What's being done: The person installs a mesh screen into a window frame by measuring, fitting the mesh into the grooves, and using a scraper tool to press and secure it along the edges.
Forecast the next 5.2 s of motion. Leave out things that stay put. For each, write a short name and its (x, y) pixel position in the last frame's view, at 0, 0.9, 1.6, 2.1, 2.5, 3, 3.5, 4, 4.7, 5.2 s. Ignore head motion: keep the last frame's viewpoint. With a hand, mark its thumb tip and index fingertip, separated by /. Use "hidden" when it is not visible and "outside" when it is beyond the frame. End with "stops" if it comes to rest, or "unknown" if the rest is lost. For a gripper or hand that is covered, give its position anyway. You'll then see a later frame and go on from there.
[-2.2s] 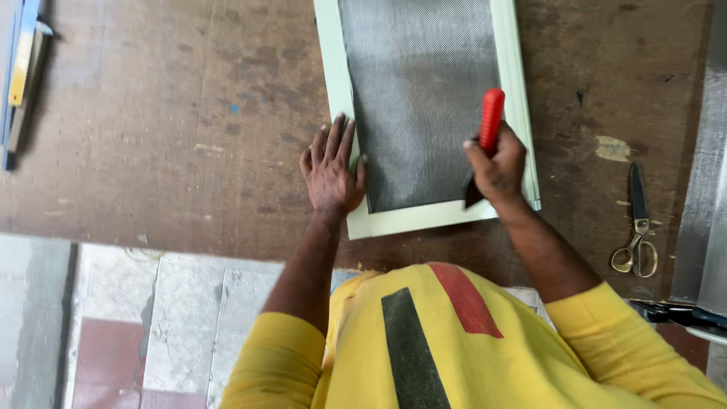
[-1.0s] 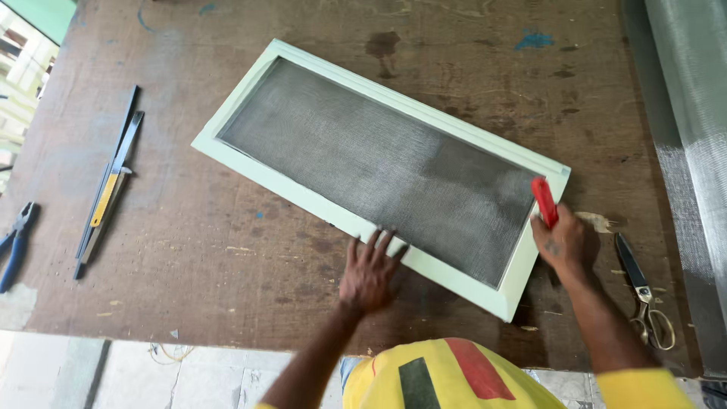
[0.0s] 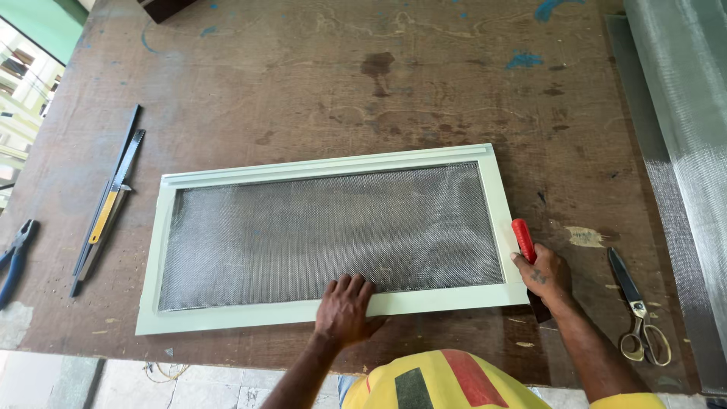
pale green window frame with mesh: (329, 239) (310, 234) (303, 232) stops
red-handled scraper: (532, 266) (503, 267) (515, 263) stops
left hand: (385, 319)/(367, 290) (449, 314)/(427, 283) (440, 319)/(414, 292) (434, 316)/(418, 289) (433, 320)/(410, 288) (400, 325)/(378, 286) (372, 328)/(351, 289) (327, 331)/(309, 290) (439, 328)/(419, 299) (430, 319)/(413, 285)
right hand: (511, 255)/(526, 262) (483, 260)/(497, 264) (476, 268)/(480, 254) (435, 294)/(445, 288) (433, 292)/(446, 291) (433, 292)/(448, 293) (434, 294)/(448, 295) (436, 296)/(450, 296) (438, 299)/(451, 298) (411, 334)/(398, 353)

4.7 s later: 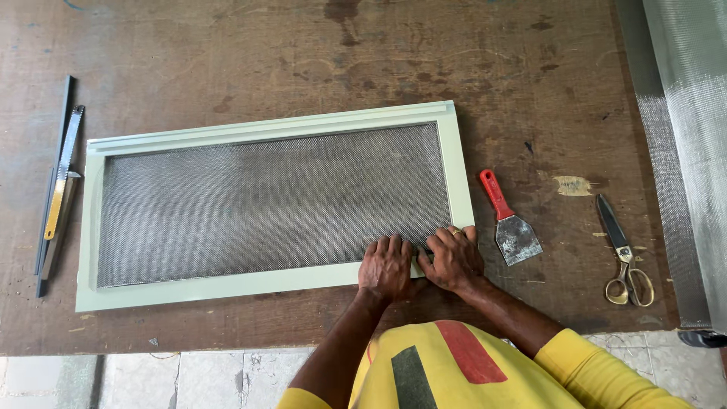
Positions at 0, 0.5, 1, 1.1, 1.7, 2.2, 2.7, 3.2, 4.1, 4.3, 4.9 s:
pale green window frame with mesh: (276, 206) (276, 206) (276, 206) (276, 206) (276, 206) (276, 206) (276, 206) (276, 206) (276, 206) (276, 206) (251, 206)
red-handled scraper: (508, 218) (508, 218) (508, 218) (508, 218) (508, 218) (508, 218) (508, 218) (459, 177) (431, 219) (431, 207) (383, 207)
left hand: (425, 280)/(402, 253) (415, 272)/(395, 240) (424, 279)/(394, 252) (424, 279)/(394, 252) (423, 278)/(395, 248) (421, 280)/(399, 250) (426, 277)/(396, 247) (427, 278)/(397, 249) (425, 280)/(397, 250) (405, 282)/(378, 245) (385, 282)/(354, 255)
right hand: (422, 252)/(435, 249) (412, 329)/(397, 342) (386, 301)/(389, 296) (384, 297)/(389, 290) (396, 255)/(407, 247) (420, 256)/(429, 247) (461, 213)/(476, 195) (459, 172)/(469, 156) (428, 219)/(430, 213) (423, 201)/(426, 194) (379, 208)/(383, 199)

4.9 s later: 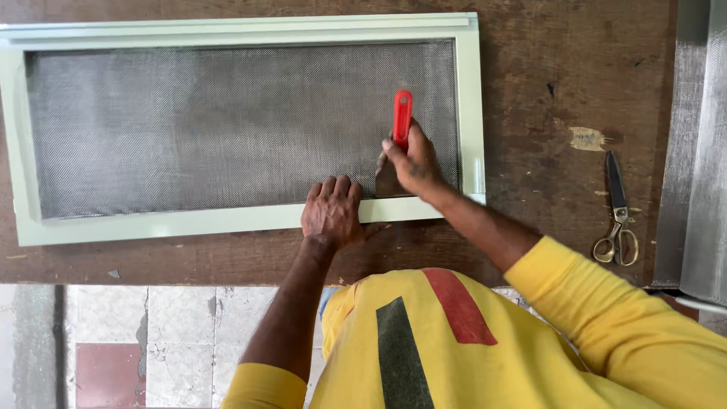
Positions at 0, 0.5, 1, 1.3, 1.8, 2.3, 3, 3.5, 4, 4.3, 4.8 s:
pale green window frame with mesh: (245, 128) (280, 148) (287, 143) (284, 141) (303, 139) (310, 139) (304, 135) (323, 127) (339, 121) stops
red-handled scraper: (398, 145) (413, 131) (384, 138) (391, 158) (429, 136) (364, 140) (384, 130) (403, 130) (335, 139) (337, 140) (369, 137)
left hand: (385, 227)/(352, 195) (408, 224)/(375, 191) (390, 223)/(356, 203) (387, 224)/(355, 201) (405, 217)/(373, 182) (381, 220)/(342, 200) (382, 217)/(342, 199) (343, 229)/(303, 201) (363, 216)/(325, 199) stops
right hand: (386, 146)/(391, 135) (406, 122)/(409, 115) (371, 130)/(373, 129) (385, 155)/(387, 143) (418, 133)/(422, 127) (355, 126)/(358, 125) (376, 129)/(379, 125) (398, 124)/(401, 121) (327, 130)/(330, 130) (331, 137)/(338, 138) (367, 132)/(372, 128)

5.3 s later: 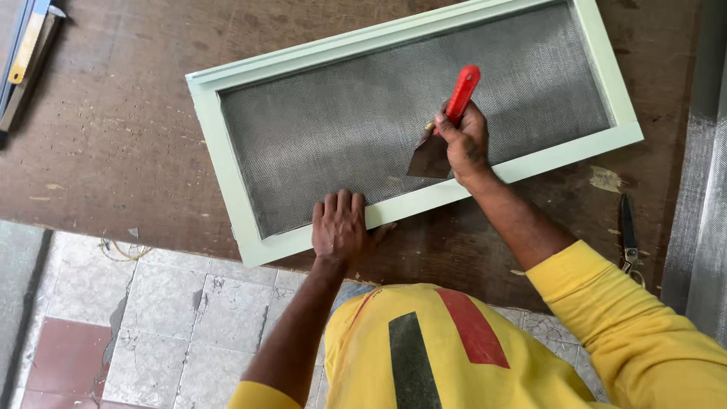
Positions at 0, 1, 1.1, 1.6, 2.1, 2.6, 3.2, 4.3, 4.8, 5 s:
pale green window frame with mesh: (415, 117) (411, 127) (413, 122) (434, 110) (440, 112) (445, 114) (464, 103) (461, 114) (470, 109) (470, 109)
red-handled scraper: (446, 125) (374, 161) (379, 157) (401, 136) (376, 156) (386, 178) (511, 235) (523, 248) stops
left hand: (393, 225)/(356, 207) (387, 232)/(353, 213) (387, 232)/(354, 214) (397, 231)/(366, 213) (398, 233)/(360, 222) (395, 235)/(360, 220) (394, 195)/(371, 183) (349, 184)/(341, 188) (346, 181)/(317, 151) (347, 183)/(319, 154)
right hand: (435, 116)/(439, 115) (369, 161)/(375, 152) (369, 160)/(376, 157) (390, 124)/(393, 120) (360, 146)/(366, 148) (379, 173)/(384, 167) (485, 233)/(488, 214) (392, 222)/(380, 224) (394, 246)/(396, 236) (380, 244)/(394, 237)

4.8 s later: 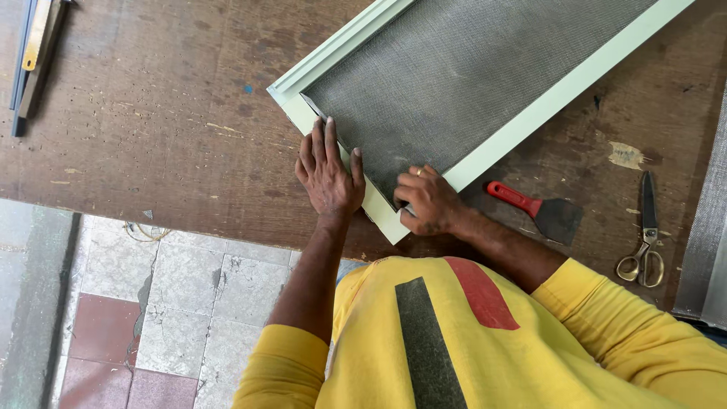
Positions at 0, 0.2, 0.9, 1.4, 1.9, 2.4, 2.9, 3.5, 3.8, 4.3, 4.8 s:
pale green window frame with mesh: (471, 74) (471, 74) (471, 74) (471, 74) (471, 74) (477, 54) (477, 56) (473, 45) (470, 47) (466, 45) (476, 49)
red-handled scraper: (536, 209) (536, 209) (536, 209) (536, 209) (536, 209) (529, 205) (464, 91) (390, 116) (404, 120) (412, 134) (368, 135)
left hand: (355, 151)/(326, 122) (356, 153)/(328, 125) (357, 155)/(327, 126) (354, 153)/(324, 123) (353, 153)/(323, 123) (421, 194)/(391, 171) (424, 191)/(388, 182) (422, 188)/(386, 178) (423, 187)/(389, 168) (421, 185)/(388, 175) (407, 203)/(336, 162)
right hand: (405, 214)/(407, 205) (391, 213)/(405, 205) (395, 206)/(417, 200) (392, 207)/(410, 200) (403, 199)/(419, 194) (515, 213)/(530, 181) (454, 103)/(459, 81) (382, 118)/(389, 110) (398, 127)/(403, 114) (403, 135)/(404, 120) (360, 131)/(367, 127)

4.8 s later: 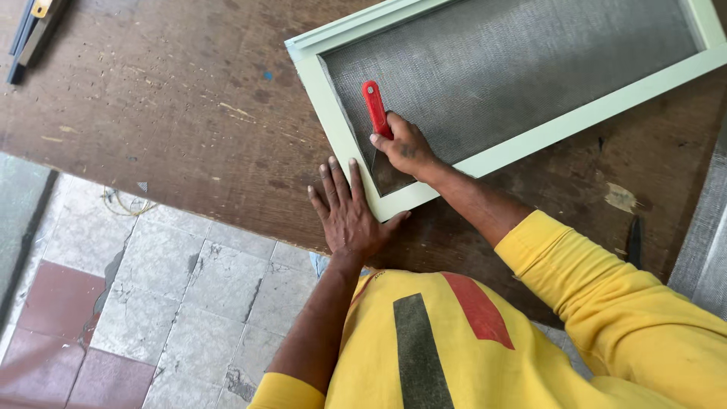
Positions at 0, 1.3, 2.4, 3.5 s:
pale green window frame with mesh: (505, 73) (535, 74) (464, 48) (465, 53)
red-handled scraper: (384, 139) (496, 199) (609, 206) (609, 206)
left hand: (410, 211)/(347, 160) (356, 201)/(376, 145) (428, 208)/(413, 181) (426, 210)/(409, 182)
right hand: (375, 134)/(382, 131) (476, 186)/(482, 184) (433, 196)/(437, 177) (434, 186)/(447, 185)

